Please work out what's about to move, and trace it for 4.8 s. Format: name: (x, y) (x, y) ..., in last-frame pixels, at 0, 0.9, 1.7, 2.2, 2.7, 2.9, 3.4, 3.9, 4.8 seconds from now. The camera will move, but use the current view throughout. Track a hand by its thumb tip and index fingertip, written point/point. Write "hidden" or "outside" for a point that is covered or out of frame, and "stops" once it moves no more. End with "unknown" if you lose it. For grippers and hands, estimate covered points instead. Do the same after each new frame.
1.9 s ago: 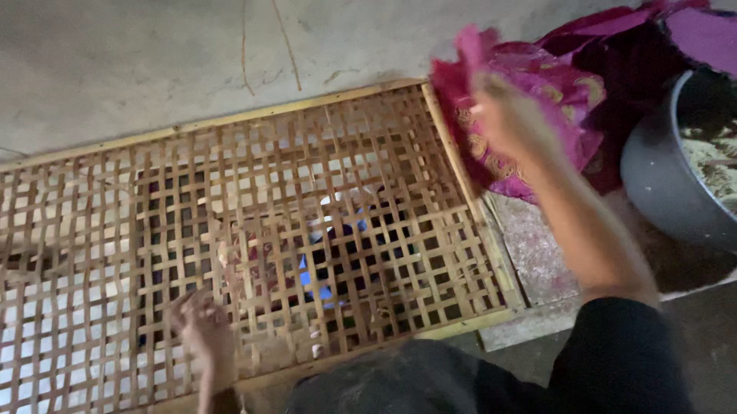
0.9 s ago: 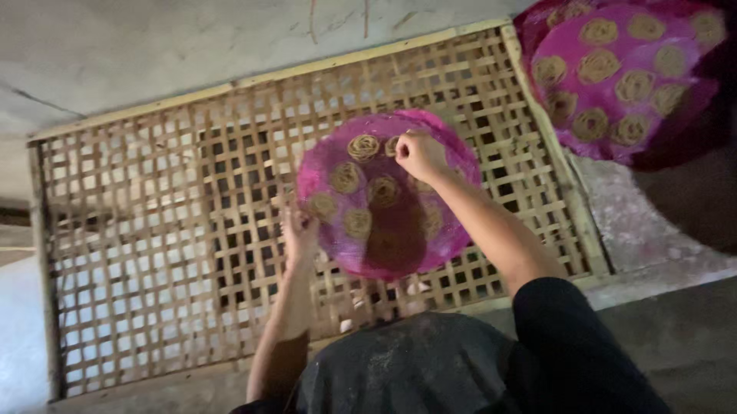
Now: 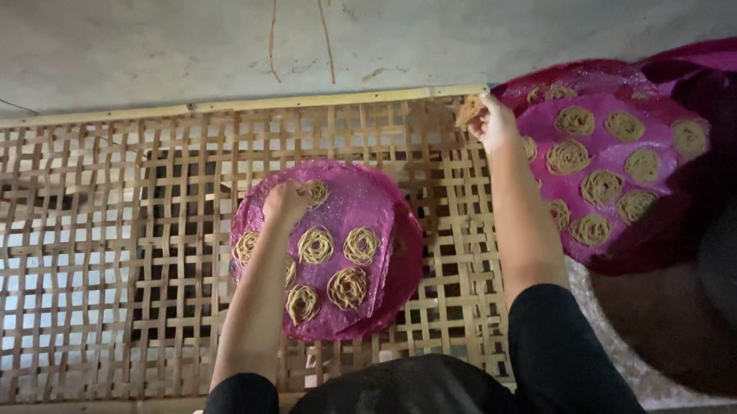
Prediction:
coiled noodle cracker: (312, 193) (432, 156) (474, 126) stops
coiled noodle cracker: (362, 245) hidden (404, 238) (475, 147) stops
coiled noodle cracker: (316, 244) (316, 244) (316, 244) (318, 245) (376, 255) (436, 210) (472, 182) (476, 197) (476, 197)
coiled noodle cracker: (282, 220) (282, 220) (282, 220) (282, 220) (282, 220) (282, 220) (284, 216) (441, 218) (466, 210)
coiled noodle cracker: (347, 287) (347, 287) (347, 287) (347, 287) (347, 287) (347, 287) (347, 287) (380, 281) (438, 270)
left hand: (313, 187)/(302, 188) (411, 202)/(407, 178) (412, 247)/(408, 233) (310, 246)/(309, 228) (375, 251)/(374, 247) (319, 222)/(305, 202) (281, 211)/(276, 211) (387, 274)/(376, 243) (354, 300)/(353, 278)
right hand: (476, 93)/(472, 97) (434, 145)/(424, 136) (416, 218)/(404, 234) (480, 141)/(482, 122) (390, 241)/(372, 247) (438, 193)/(427, 195) (482, 171)/(492, 149) (449, 215)/(446, 195) (445, 264)/(434, 268)

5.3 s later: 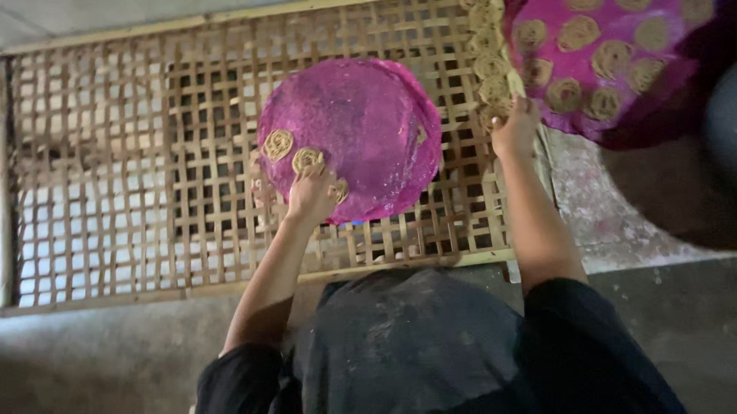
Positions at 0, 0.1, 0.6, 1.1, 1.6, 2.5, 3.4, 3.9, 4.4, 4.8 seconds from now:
round pink mesh sheet: (347, 139) (347, 139) (347, 139) (347, 139) (347, 139) (347, 139) (154, 129) (166, 188) stops
coiled noodle cracker: (335, 190) (334, 189) (482, 156) (493, 144) (501, 143) (501, 143) hidden hidden hidden hidden
coiled noodle cracker: (307, 161) (307, 161) (309, 161) (320, 165) (495, 171) (507, 169) (507, 169) hidden hidden hidden
coiled noodle cracker: (278, 144) (278, 144) (278, 144) (278, 144) (277, 142) (493, 196) (513, 194) (513, 194) hidden hidden
coiled noodle cracker: hidden hidden hidden hidden hidden hidden (383, 152) (418, 134) (518, 220) (520, 229)
left hand: (332, 186)/(336, 171) (337, 194)/(335, 180) (316, 165)/(304, 145) (333, 153)/(329, 153) (278, 144)/(269, 120) (408, 211)/(406, 175) (117, 209)/(127, 179) (131, 229)/(110, 230) (344, 185)/(336, 163) (350, 175)/(346, 172)
right hand: (495, 107)/(514, 83) (479, 118)/(486, 109) (483, 152)/(474, 140) (495, 131)/(483, 138) (496, 166)/(500, 153) (494, 197)/(494, 181) (388, 169)/(392, 154) (426, 130)/(420, 126) (522, 224)/(530, 218) (523, 229)/(547, 218)

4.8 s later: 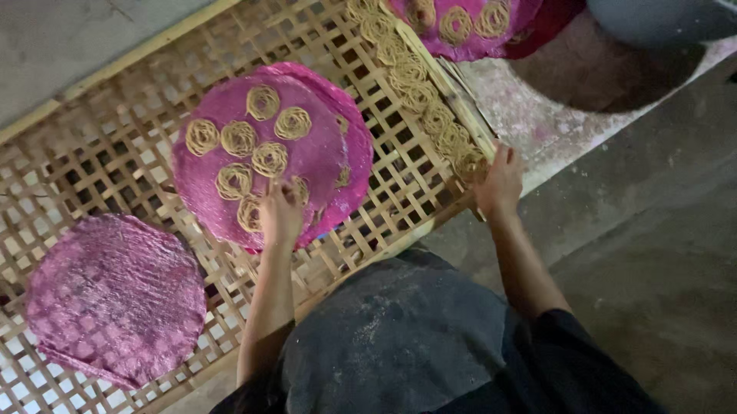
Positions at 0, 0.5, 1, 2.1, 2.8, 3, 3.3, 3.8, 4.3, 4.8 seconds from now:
coiled noodle cracker: (294, 191) (364, 96) outside outside stops
coiled noodle cracker: (263, 102) (263, 102) (263, 102) (309, 12) outside stops
coiled noodle cracker: (201, 137) (201, 137) (201, 137) (202, 132) (267, 77) (297, 49) (330, 24) stops
coiled noodle cracker: (238, 138) (238, 138) (238, 138) (238, 138) (238, 138) (240, 139) (242, 141) (303, 99) (348, 43) (350, 41)
coiled noodle cracker: (293, 123) (293, 123) (293, 123) (293, 123) (293, 123) (293, 123) (293, 123) (298, 126) (303, 129) (358, 84)
coiled noodle cracker: (269, 159) (269, 159) (269, 159) (269, 159) (269, 159) (269, 159) (269, 159) (269, 159) (269, 159) (299, 143)
left hand: (295, 191)/(289, 191) (300, 171)/(283, 155) (282, 187)/(267, 176) (226, 132)/(195, 138) (271, 78)/(250, 63) (257, 123)/(225, 107) (228, 139)/(215, 138) (313, 104)/(300, 96) (300, 134)/(286, 128) (305, 143)/(285, 133)
right hand: (475, 166)/(490, 147) (355, 85)/(349, 82) outside (309, 9)/(310, 8) (267, 57)/(254, 76) (297, 46)/(292, 47) (332, 12)/outside (301, 84)/(290, 95) (349, 42)/(343, 9) (362, 85)/(355, 82)

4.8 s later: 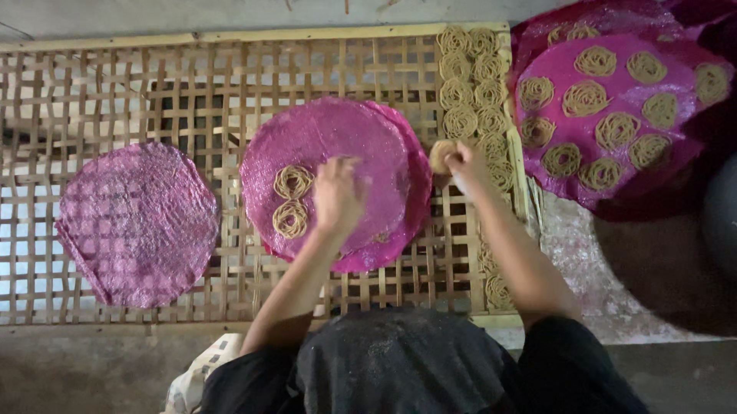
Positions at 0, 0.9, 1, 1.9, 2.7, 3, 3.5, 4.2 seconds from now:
round pink mesh sheet: (328, 182) (328, 182) (328, 182) (344, 182) (338, 178) (338, 178) (335, 178) (279, 165)
coiled noodle cracker: (444, 156) (459, 148) (459, 148) (459, 148) (459, 148) (459, 148) hidden hidden
coiled noodle cracker: (364, 183) (418, 183) (444, 173) (457, 173) (457, 173) (457, 173) hidden hidden
coiled noodle cracker: (293, 182) (293, 182) (293, 182) hidden (360, 186) (408, 192) (465, 195) (468, 194)
coiled noodle cracker: (290, 219) (290, 219) (290, 219) (290, 219) (290, 219) (290, 219) (291, 222) (447, 219)
left hand: (369, 183)/(357, 165) (328, 226)/(323, 201) (281, 221)/(271, 201) (281, 179)/(276, 167) (261, 219)/(255, 204) (269, 224)/(262, 206) (274, 223)/(276, 212) (194, 188)/(183, 178)
right hand: (447, 159)/(443, 151) (428, 180)/(422, 181) (452, 170)/(458, 157) (299, 180)/(305, 173) (365, 185)/(372, 187) (403, 193)/(406, 184) (453, 201)/(478, 187) (451, 228)/(454, 220)

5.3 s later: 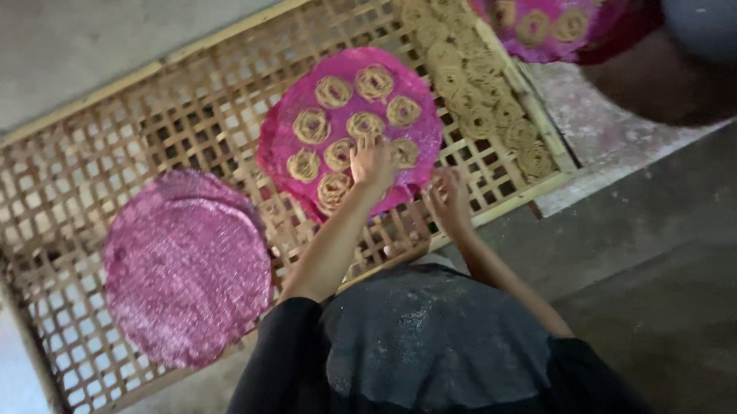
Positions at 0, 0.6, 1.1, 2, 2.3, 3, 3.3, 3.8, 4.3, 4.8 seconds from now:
round magenta mesh sheet: (351, 133) (351, 133) (351, 133) (351, 133) (351, 133) (350, 136) (349, 138) (318, 144) stops
coiled noodle cracker: (402, 153) (475, 162) (489, 151) (493, 151) (493, 151) hidden hidden hidden hidden hidden
coiled noodle cracker: hidden (379, 181) (373, 185) (511, 175) (511, 175) hidden hidden hidden hidden hidden
coiled noodle cracker: (374, 82) (374, 82) (374, 82) (374, 82) (374, 82) (372, 81) (397, 59) outside stops
coiled noodle cracker: (333, 92) (333, 92) (333, 92) (333, 92) (333, 92) (333, 92) (333, 92) (333, 92) (333, 92) (308, 100)
left hand: (395, 153)/(383, 136) (395, 190)/(377, 164) (377, 187)/(372, 190) (356, 211)/(351, 198) (272, 202)/(254, 187) (277, 172)/(262, 170) (267, 169)/(259, 171) (289, 126)/(271, 117) (311, 112)/(287, 99) (307, 111)/(296, 114)
right hand: (431, 184)/(429, 171) (470, 155)/(469, 148) (489, 152)/(495, 134) (495, 219)/(526, 208) (532, 188)/(572, 171) (369, 94)/(367, 87) (401, 33)/(394, 37) outside (344, 53)/(342, 60) (415, 116)/(409, 99)

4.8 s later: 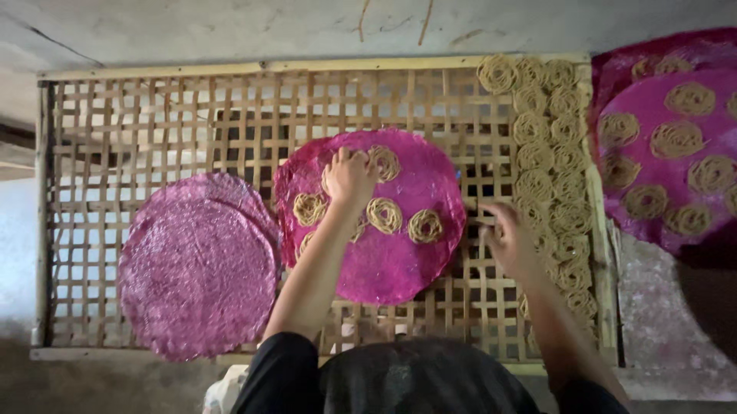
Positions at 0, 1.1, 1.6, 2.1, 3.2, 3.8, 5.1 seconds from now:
coiled noodle cracker: (381, 163) (489, 103) (498, 103) stops
coiled noodle cracker: (330, 179) (338, 180) (347, 171) (496, 129) (503, 134) stops
coiled noodle cracker: (425, 225) (425, 225) (425, 225) (425, 225) (493, 165) (507, 163) (507, 163)
coiled noodle cracker: (383, 215) (383, 215) (383, 215) (383, 215) (383, 215) (432, 240) (502, 185)
coiled noodle cracker: (347, 226) (347, 226) (347, 226) (347, 226) (347, 226) (347, 226) (488, 221)
left hand: (376, 165)/(365, 162) (327, 185)/(315, 170) (361, 175)/(356, 165) (385, 212)/(374, 185) (391, 215)/(379, 175) (432, 249)/(422, 229) (308, 225)/(290, 208)
right hand: (478, 230)/(480, 207) (490, 105)/(497, 85) (448, 148)/(444, 153) (493, 129)/(499, 113) (504, 155)/(499, 150) (446, 218)/(429, 228) (489, 216)/(493, 201)

